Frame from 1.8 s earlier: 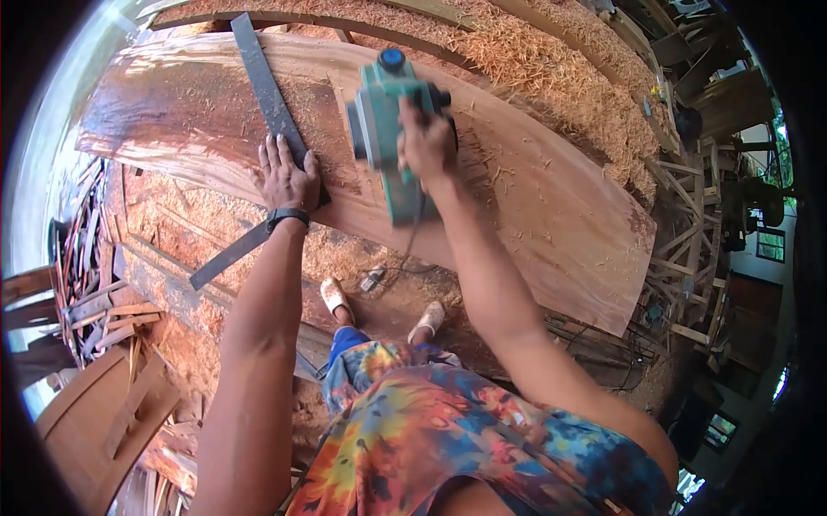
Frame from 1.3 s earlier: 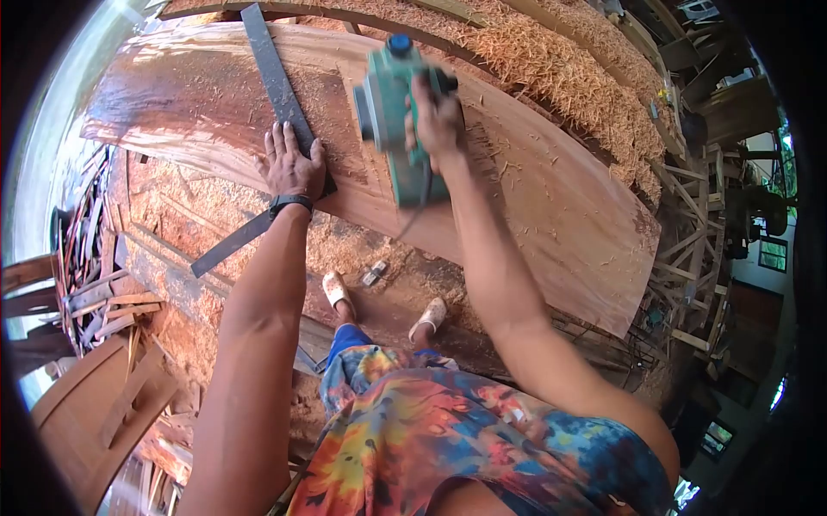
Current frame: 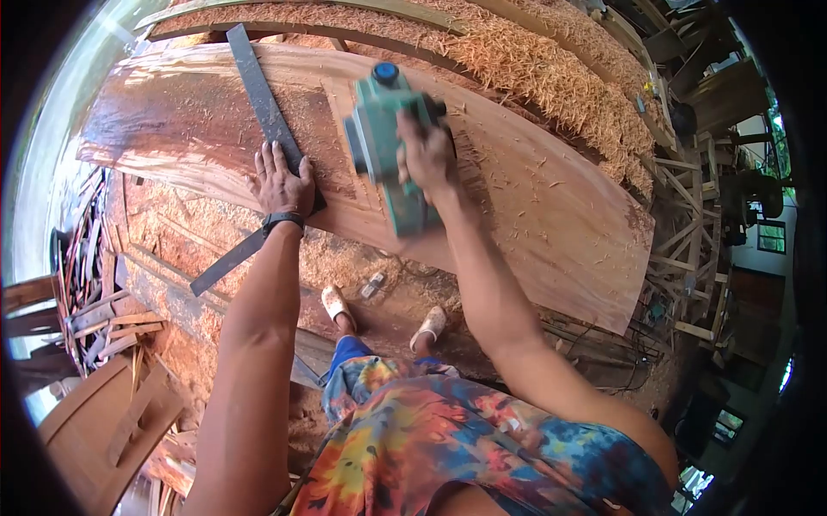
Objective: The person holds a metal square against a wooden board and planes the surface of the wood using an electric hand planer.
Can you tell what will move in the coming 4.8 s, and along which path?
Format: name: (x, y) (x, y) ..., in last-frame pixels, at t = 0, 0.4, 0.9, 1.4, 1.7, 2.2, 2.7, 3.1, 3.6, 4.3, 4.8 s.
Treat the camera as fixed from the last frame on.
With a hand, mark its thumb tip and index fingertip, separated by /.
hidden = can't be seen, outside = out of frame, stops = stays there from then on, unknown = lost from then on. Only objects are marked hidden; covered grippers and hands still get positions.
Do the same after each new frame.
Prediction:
green electric hand planer: (394, 139) (420, 220) (375, 85) (408, 183) (389, 130) (410, 152) (503, 301) (487, 239) (444, 116) (554, 237) (571, 240)
dark metal L-shaped square: (274, 126) (274, 126) (274, 126) (274, 126) (274, 126) (274, 126) (274, 126) (274, 126) (274, 126) (284, 150) (349, 189)
left hand: (303, 159)/(271, 143) (303, 159)/(272, 143) (303, 159)/(273, 143) (303, 159)/(271, 143) (303, 159)/(271, 144) (304, 157)/(272, 141) (304, 155)/(269, 139) (304, 156)/(269, 140) (306, 155)/(272, 140) (310, 169)/(279, 162) (379, 224)/(365, 222)
right hand: (399, 114)/(399, 142) (437, 232)/(425, 238) (376, 36)/(373, 67) (424, 174)/(413, 195) (401, 103)/(396, 132) (435, 113)/(419, 130) (536, 325)/(513, 319) (525, 248)/(500, 258) (452, 71)/(449, 91) (591, 224)/(572, 228) (601, 223)/(578, 222)

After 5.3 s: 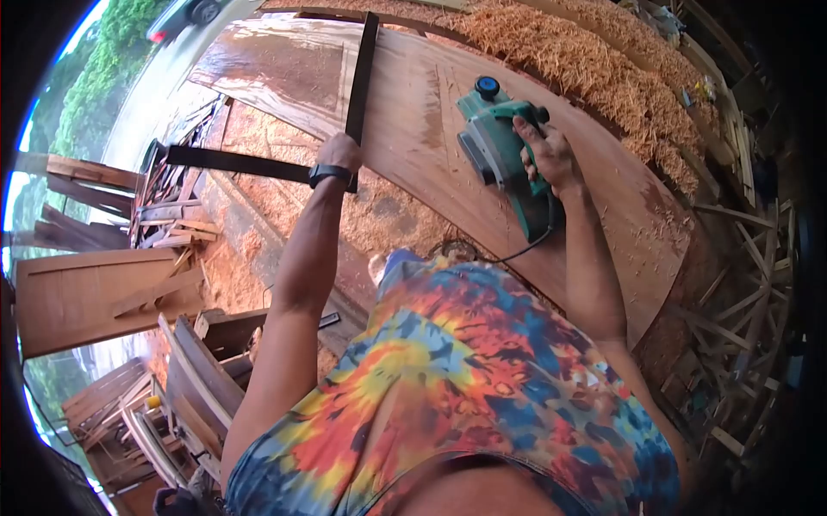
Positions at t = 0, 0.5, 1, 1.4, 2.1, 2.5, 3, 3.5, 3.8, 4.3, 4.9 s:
green electric hand planer: (508, 148) (516, 152) (520, 152) (524, 147) (521, 147) (520, 144) (512, 145) (489, 174) (442, 133) (393, 51) (415, 120)
dark metal L-shaped square: (355, 116) (358, 114) (352, 116) (355, 116) (359, 114) (358, 112) (353, 120) (339, 104) (329, 97) (328, 89) (320, 94)
left hand: (350, 148)/(345, 149) (356, 141)/(350, 142) (342, 143)/(340, 141) (347, 141)/(342, 141) (352, 141)/(346, 143) (352, 142)/(345, 143) (356, 144)/(343, 148) (346, 115)/(330, 130) (337, 107)/(320, 120) (333, 104)/(328, 106) (313, 115)/(313, 117)
right hand: (517, 118)/(515, 137) (517, 124)/(515, 144) (515, 131)/(516, 138) (515, 131)/(518, 138) (517, 130)/(516, 141) (517, 131)/(517, 143) (527, 118)/(520, 137) (503, 173)/(503, 195) (450, 117)/(456, 144) (383, 17)/(394, 39) (428, 98)/(433, 120)

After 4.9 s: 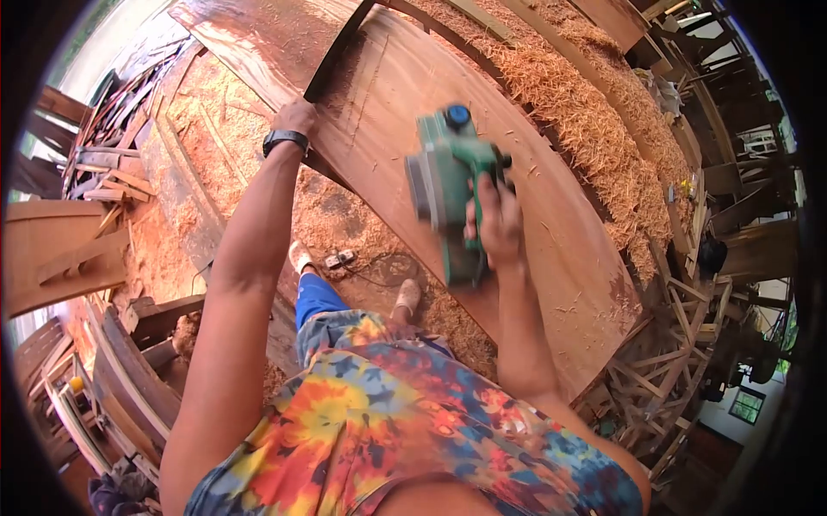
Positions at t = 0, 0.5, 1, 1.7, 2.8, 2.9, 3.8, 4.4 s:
green electric hand planer: (455, 187) (459, 184) (441, 80) (461, 214) (429, 206) (429, 209) (439, 126) (428, 193)
dark metal L-shaped square: (319, 83) (323, 83) (323, 82) (321, 86) (324, 80) (323, 81) (319, 88) (286, 55)
left hand: (306, 109)/(303, 110) (313, 107)/(307, 109) (315, 106)/(310, 107) (316, 110)/(309, 110) (317, 111)/(311, 111) (316, 110)/(310, 111) (317, 115)/(313, 110) (292, 71)/(267, 74)
right hand: (485, 176)/(469, 190) (488, 180)/(470, 195) (448, 36)/(445, 61) (473, 233)/(463, 239) (436, 226)/(427, 230) (436, 238)/(427, 240) (458, 95)/(443, 118) (439, 212)/(428, 219)

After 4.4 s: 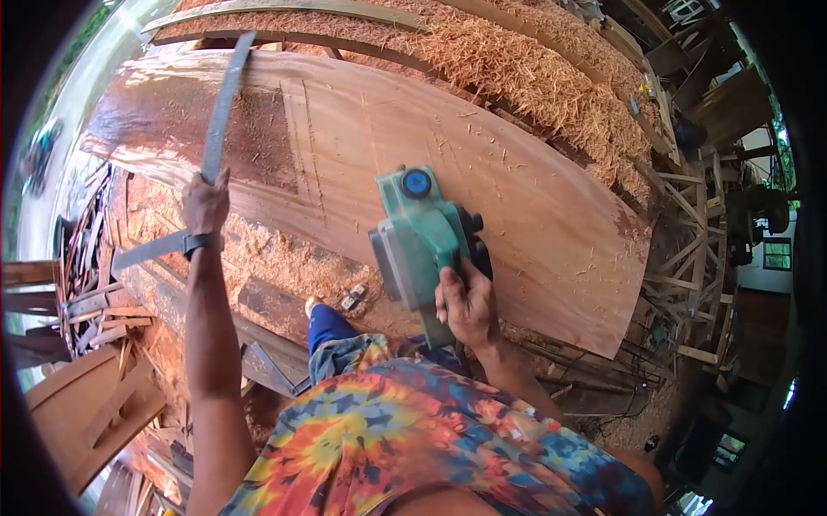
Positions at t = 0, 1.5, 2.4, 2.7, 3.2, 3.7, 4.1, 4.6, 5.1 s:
green electric hand planer: (425, 248) (408, 256) (379, 154) (415, 273) (376, 143) (379, 145) (420, 289) (372, 111) (390, 176)
dark metal L-shaped square: (212, 152) (255, 138) stops
left hand: (226, 168)/(204, 181) (277, 158)/(244, 150) unknown
right hand: (446, 267)/(434, 269) (444, 281)/(431, 281) (397, 115)/(391, 142) (444, 303)/(432, 293) (395, 116)/(392, 144) (386, 108)/(386, 139) (447, 328)/(432, 325) (388, 78)/(384, 109) (409, 161)/(398, 185)

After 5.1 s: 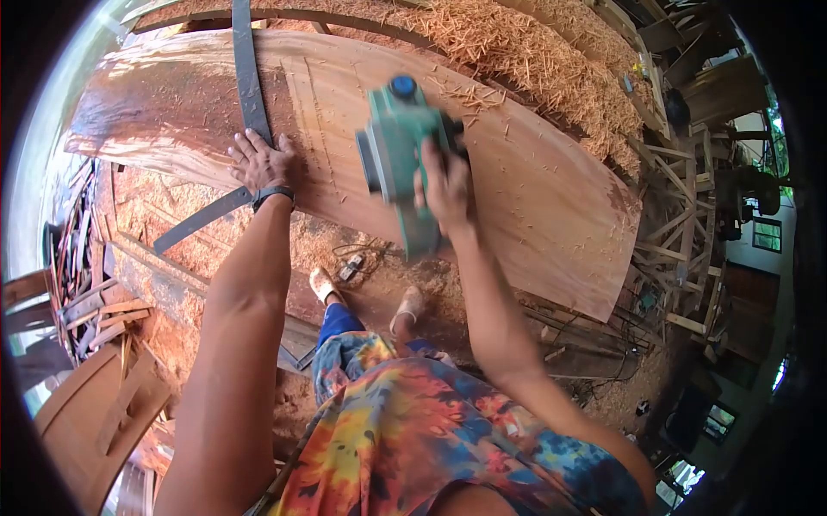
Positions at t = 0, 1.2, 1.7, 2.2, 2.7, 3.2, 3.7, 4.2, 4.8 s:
green electric hand planer: (408, 155) (392, 104) (423, 262) (394, 99) (409, 187) (422, 237) (392, 91) (418, 231) (407, 201)
right hand: (428, 141)/(414, 162) (406, 58)/(398, 84) (452, 296)/(432, 289) (411, 65)/(400, 91) (434, 180)/(416, 196) (450, 260)/(427, 256) (408, 48)/(399, 74) (444, 235)/(432, 249) (430, 211)/(417, 221)

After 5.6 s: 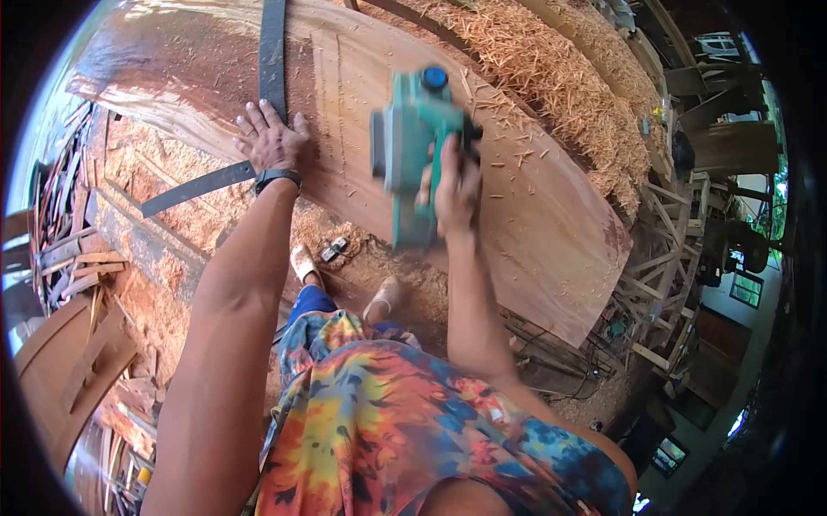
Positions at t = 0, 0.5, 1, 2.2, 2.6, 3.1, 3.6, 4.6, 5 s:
green electric hand planer: (421, 150) (423, 139) (420, 104) (385, 75) (397, 209) (379, 57) (405, 201) (386, 87) (433, 268)
right hand: (455, 139)/(429, 156) (455, 126)/(431, 141) (456, 64)/(435, 84) (389, 31)/(387, 58) (404, 232)/(404, 231) (381, 19)/(385, 47) (410, 215)/(409, 217) (391, 55)/(386, 80) (448, 312)/(438, 305)

